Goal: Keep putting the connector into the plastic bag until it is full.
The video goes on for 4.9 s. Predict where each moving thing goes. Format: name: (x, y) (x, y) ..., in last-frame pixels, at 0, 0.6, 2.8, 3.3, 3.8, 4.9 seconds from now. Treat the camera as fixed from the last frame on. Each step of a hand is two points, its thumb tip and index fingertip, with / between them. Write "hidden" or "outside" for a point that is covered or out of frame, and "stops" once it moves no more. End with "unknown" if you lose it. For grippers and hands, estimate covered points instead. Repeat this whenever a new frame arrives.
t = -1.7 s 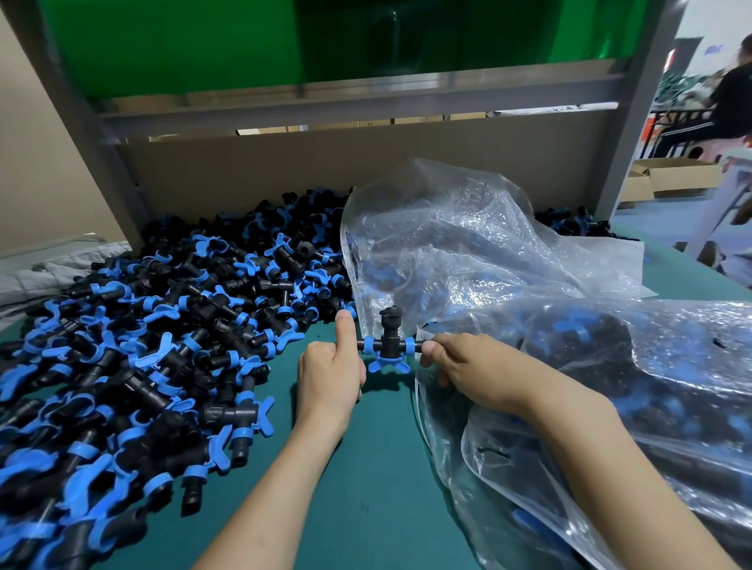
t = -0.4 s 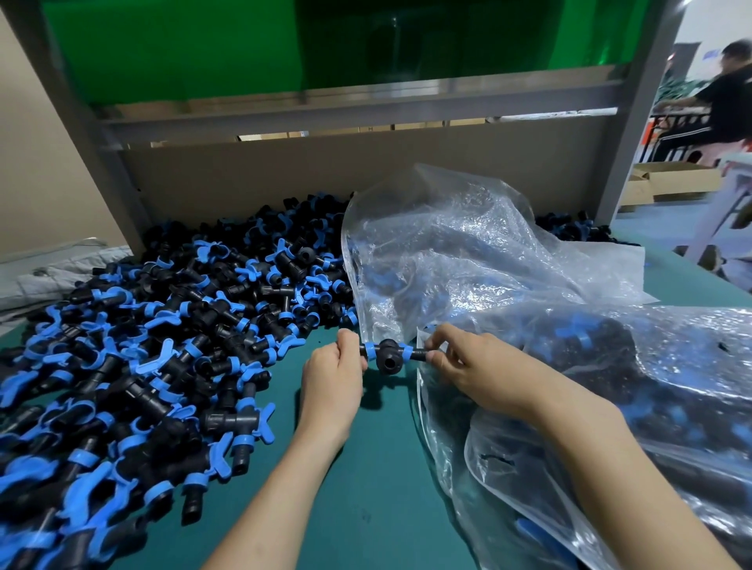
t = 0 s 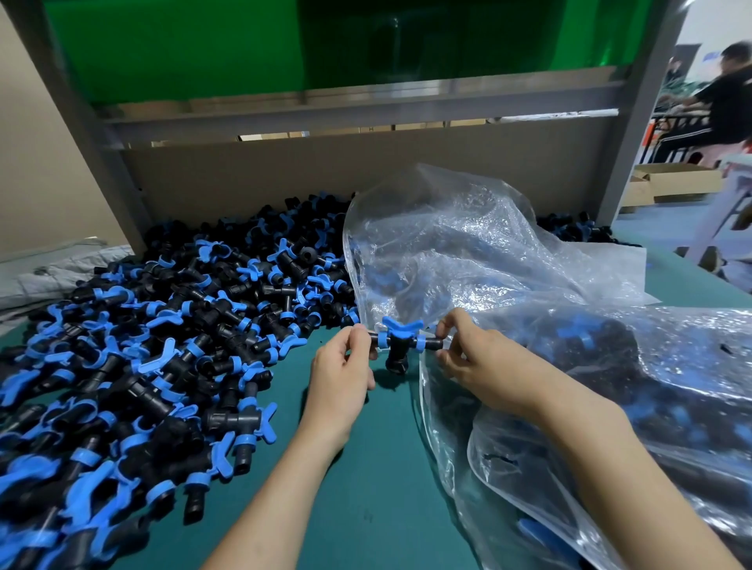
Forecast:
clear plastic bag of connectors: (613, 417) (613, 417) (751, 462) outside (669, 445) (622, 418)
left hand: (361, 326)/(367, 364) (371, 343)/(394, 334) unknown
right hand: (435, 348)/(437, 338) (447, 355)/(441, 343) (460, 238)/(440, 225) (431, 247)/(413, 238) (415, 288)/(403, 283) (404, 325)/(397, 326)

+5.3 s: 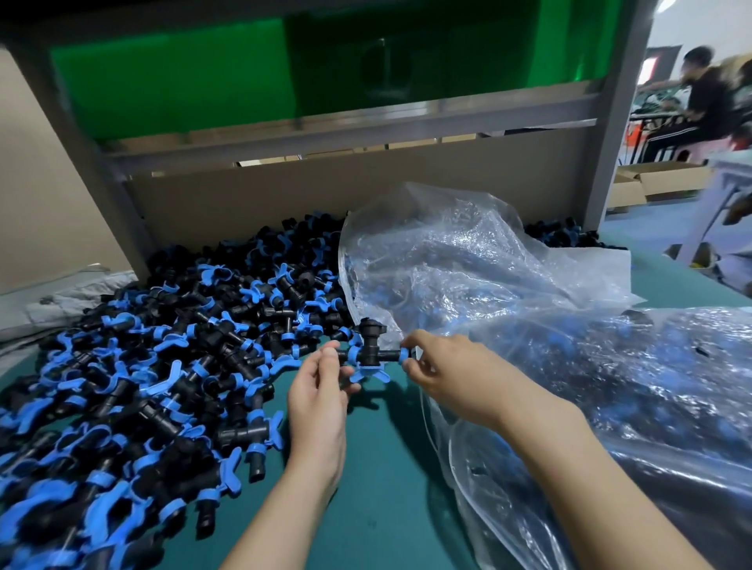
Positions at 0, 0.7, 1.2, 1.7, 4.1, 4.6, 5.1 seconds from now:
black and blue valve connector: (370, 354) (382, 355) (385, 356) (392, 357) hidden hidden hidden
clear plastic bag of connectors: (613, 420) (613, 420) (613, 420) (613, 420) (668, 437) (720, 465) (657, 443)
left hand: (327, 351)/(340, 344) (344, 345)/(357, 339) (347, 353)/(365, 349) (351, 356)/(367, 348) (451, 363)/(464, 371) unknown
right hand: (404, 354)/(402, 345) (405, 360)/(427, 373) (410, 361)/(419, 363) (427, 358)/(418, 357) (425, 279)/(398, 267) (414, 277)/(389, 274) (406, 289)/(389, 284)

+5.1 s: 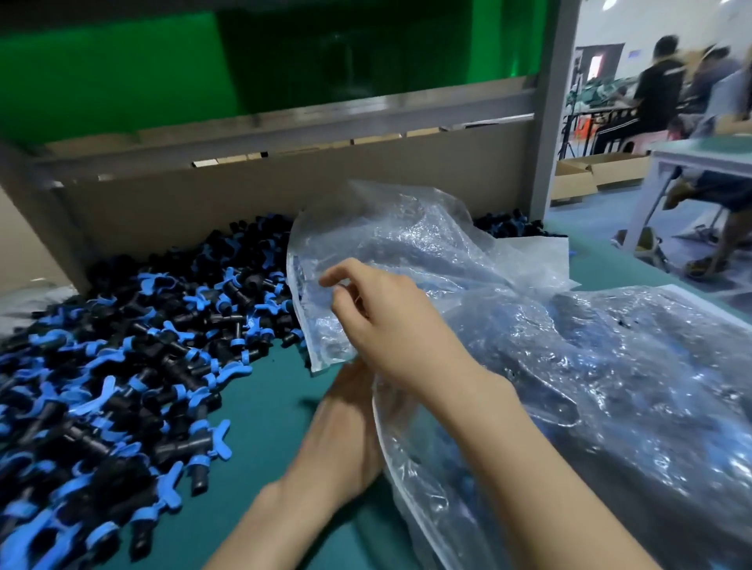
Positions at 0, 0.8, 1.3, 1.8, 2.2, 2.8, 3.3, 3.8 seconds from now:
black and blue valve connector: hidden (279, 334) (298, 366) (315, 358) (311, 356) (315, 363) stops
clear plastic bag of connectors: (582, 417) (550, 396) stops
left hand: (394, 395)/(398, 387) (285, 337)/(279, 331) (257, 365)/(261, 359) (275, 357)/(283, 358) (276, 353)/(288, 352) (278, 344)/(293, 361) (279, 342)/(290, 363) (278, 342)/(296, 361)
right hand: (336, 286)/(321, 282) (358, 308)/(348, 310) (349, 332)/(341, 327) (348, 341)/(342, 345) (335, 349)/(337, 348) (342, 349)/(344, 358) (344, 350)/(355, 367) (346, 349)/(363, 370)

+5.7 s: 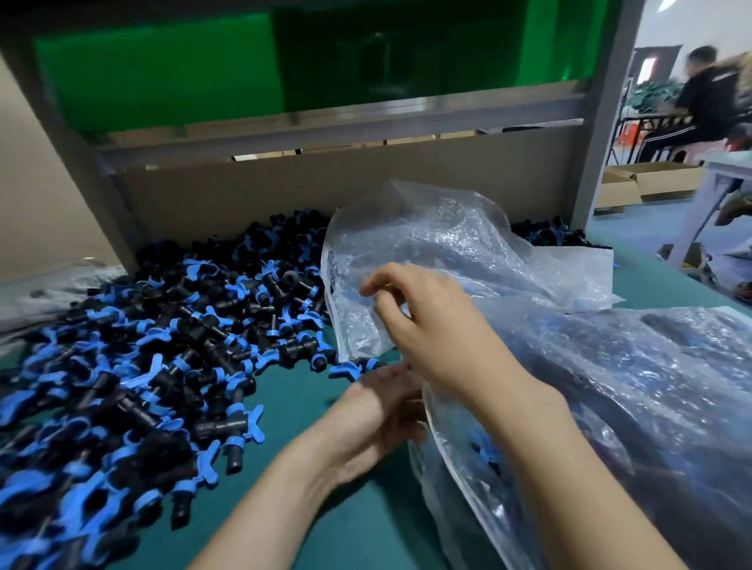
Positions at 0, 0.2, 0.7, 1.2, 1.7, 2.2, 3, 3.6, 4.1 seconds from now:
black and blue valve connector: (297, 350) (297, 350) (301, 349) (316, 361) (328, 360) (333, 360) (333, 362) (339, 366) (337, 367)
clear plastic bag of connectors: (605, 417) (588, 416) (574, 408) stops
left hand: (412, 371)/(416, 385) (313, 366)/(323, 367) (306, 353)/(299, 351) (271, 358)/(284, 359) (288, 355)/(301, 359) (286, 351)/(302, 378) (285, 351)/(308, 386) (295, 354)/(308, 376) (299, 358)/(309, 365)
right hand: (381, 291)/(360, 292) (376, 305)/(360, 309) (373, 327)/(357, 331) (370, 337)/(366, 344) (359, 359)/(357, 349) (361, 351)/(378, 368) (362, 347)/(382, 372) (366, 356)/(381, 369) (366, 363)/(371, 361)

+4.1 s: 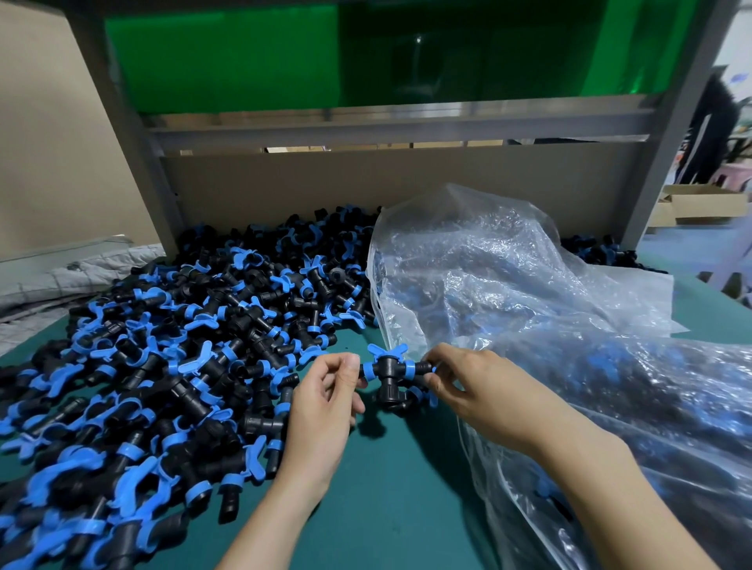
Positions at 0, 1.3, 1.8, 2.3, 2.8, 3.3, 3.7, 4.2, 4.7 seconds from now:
black and blue valve connector: (389, 373) (454, 403) hidden hidden hidden hidden hidden hidden hidden
black and blue valve connector: (416, 398) (416, 398) (416, 398) (416, 398) (397, 359) (401, 364) (398, 366) (396, 372) (395, 373)
clear plastic bag of connectors: (638, 441) (681, 452) (734, 476) (694, 456) (654, 447) stops
left hand: (353, 360)/(362, 368) (433, 414)/(432, 434) unknown
right hand: (424, 372)/(425, 369) (472, 286)/(455, 268) (465, 290)/(441, 279) (469, 292)/(446, 287) (451, 331)/(438, 323) (431, 349)/(430, 338) (428, 355)/(433, 347) (427, 355)/(439, 360) (427, 357)/(437, 365)

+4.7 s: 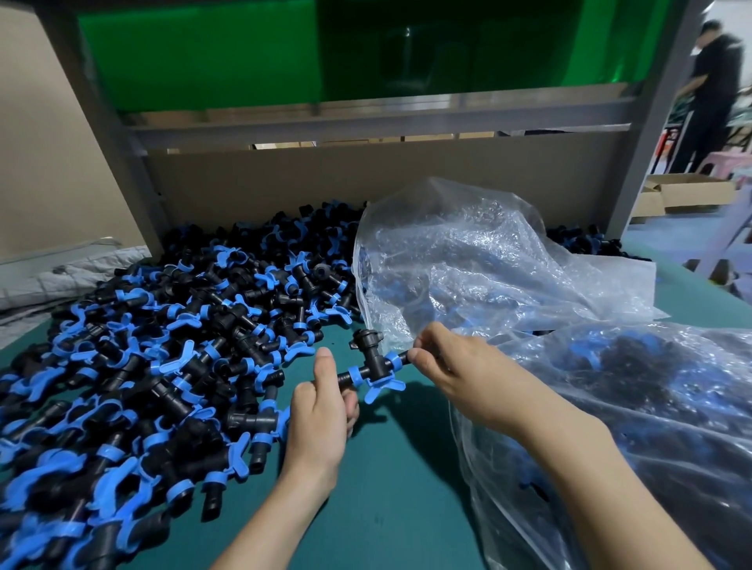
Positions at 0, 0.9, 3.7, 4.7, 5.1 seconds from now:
black and blue valve connector: (376, 365) (388, 356) hidden hidden hidden
black and blue valve connector: hidden hidden hidden (302, 349) (324, 335)
clear plastic bag of connectors: (632, 429) (632, 429) (673, 449) (631, 429) (630, 431)
left hand: (328, 350)/(340, 419) (362, 360)/(360, 375) (486, 402)/(501, 416) (274, 375)/(277, 350) (309, 336)/(307, 331)
right hand: (408, 350)/(419, 357) (421, 351)/(426, 355) (455, 270)/(430, 264) (432, 305)/(411, 308) (430, 311)/(412, 305)

